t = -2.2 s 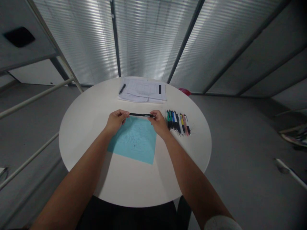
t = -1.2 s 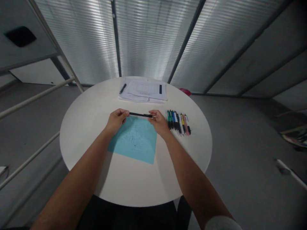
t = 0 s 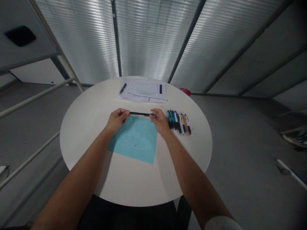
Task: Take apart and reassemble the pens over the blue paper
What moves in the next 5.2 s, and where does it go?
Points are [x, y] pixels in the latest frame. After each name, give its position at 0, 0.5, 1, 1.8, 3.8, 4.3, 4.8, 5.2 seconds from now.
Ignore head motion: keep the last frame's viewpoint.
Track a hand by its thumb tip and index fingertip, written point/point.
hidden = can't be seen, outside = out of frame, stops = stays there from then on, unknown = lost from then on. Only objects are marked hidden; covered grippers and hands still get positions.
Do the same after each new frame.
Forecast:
black pen barrel: [142, 114] [143, 115] [144, 114] [147, 113] hidden [156, 114] [151, 115] [147, 116]

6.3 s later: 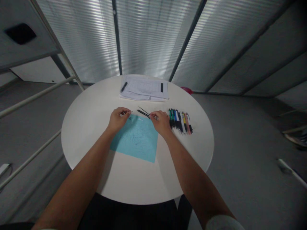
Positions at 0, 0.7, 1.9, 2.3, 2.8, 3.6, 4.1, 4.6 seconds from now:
thin ink refill: [144, 111] [141, 120] stops
left hand: [130, 113]/[131, 113] [123, 113]/[124, 107] [121, 114]/[122, 109] [122, 114]/[123, 109] [135, 121]/[138, 116] [138, 123]/[137, 121] [134, 118]/[135, 117] [129, 112]/[130, 110]
right hand: [151, 116]/[150, 116] [156, 115]/[153, 113] [157, 117]/[154, 115] [156, 117]/[153, 116] [156, 117]/[153, 116] [155, 118]/[153, 115] [151, 119]/[150, 116] [152, 118]/[151, 116]

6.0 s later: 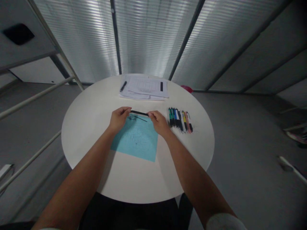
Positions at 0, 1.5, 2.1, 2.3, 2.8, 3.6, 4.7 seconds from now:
black pen barrel: [141, 114] [142, 114] [141, 117] [142, 116] [158, 102] [156, 104] [160, 110]
left hand: [131, 110]/[132, 109] [132, 114]/[130, 110] [129, 115]/[128, 108] [124, 113]/[123, 107] [124, 113]/[125, 108] [126, 114]/[127, 110] [126, 114]/[127, 111]
right hand: [150, 114]/[147, 115] [148, 115]/[146, 116] [147, 117]/[144, 115] [148, 116]/[145, 115] [160, 106]/[157, 107] [153, 112]/[155, 109] [155, 116]/[155, 114]

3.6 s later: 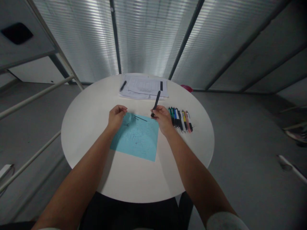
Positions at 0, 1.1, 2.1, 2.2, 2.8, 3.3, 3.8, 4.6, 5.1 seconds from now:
black pen barrel: [156, 103] [160, 110] [154, 113] [153, 115] [150, 119] [153, 115] stops
thin ink refill: [141, 118] [141, 118] [141, 118] [141, 118] [140, 117] [138, 111] [137, 111] [137, 111] [137, 108]
left hand: [126, 113]/[127, 110] [126, 114]/[127, 110] [126, 114]/[127, 110] [126, 114]/[127, 110] [126, 114]/[127, 110] [131, 112]/[132, 112] [130, 108]/[132, 112] [130, 108]/[130, 115] [134, 111]/[135, 112]
right hand: [153, 111]/[155, 109] [155, 116]/[155, 113] [154, 116]/[150, 116] [153, 117]/[149, 116] [147, 120]/[145, 119] [147, 116]/[145, 114] [145, 117]/[144, 114] [145, 117]/[144, 115] [146, 115]/[146, 114]

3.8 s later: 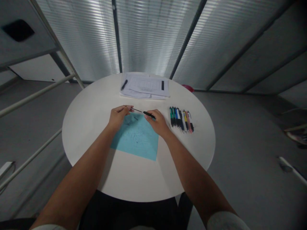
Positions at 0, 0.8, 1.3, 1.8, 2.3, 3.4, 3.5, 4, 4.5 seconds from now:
black pen barrel: [150, 115] [150, 115] [151, 114] [157, 109] [154, 112] [151, 115] [151, 115] [149, 117] [148, 118]
thin ink refill: [138, 110] [138, 110] [138, 107] [153, 102] [149, 105] [144, 109] [144, 109] [141, 112] [139, 113]
small pen tip cone: hidden hidden [125, 112] [127, 114] [129, 116] [129, 116] [129, 114] hidden hidden
left hand: [131, 107]/[133, 111] [131, 107]/[130, 114] [134, 110]/[136, 111] [132, 114]/[135, 111] [132, 117]/[135, 116] [134, 116]/[135, 117] [134, 115]/[135, 115] [131, 109]/[132, 108] [135, 112]/[135, 111]
right hand: [145, 116]/[145, 114] [146, 116]/[145, 114] [147, 114]/[146, 113] [154, 108]/[151, 109] [150, 111]/[149, 113] [147, 114]/[146, 116] [146, 115]/[145, 116] [145, 117]/[145, 118] [144, 118]/[144, 119]

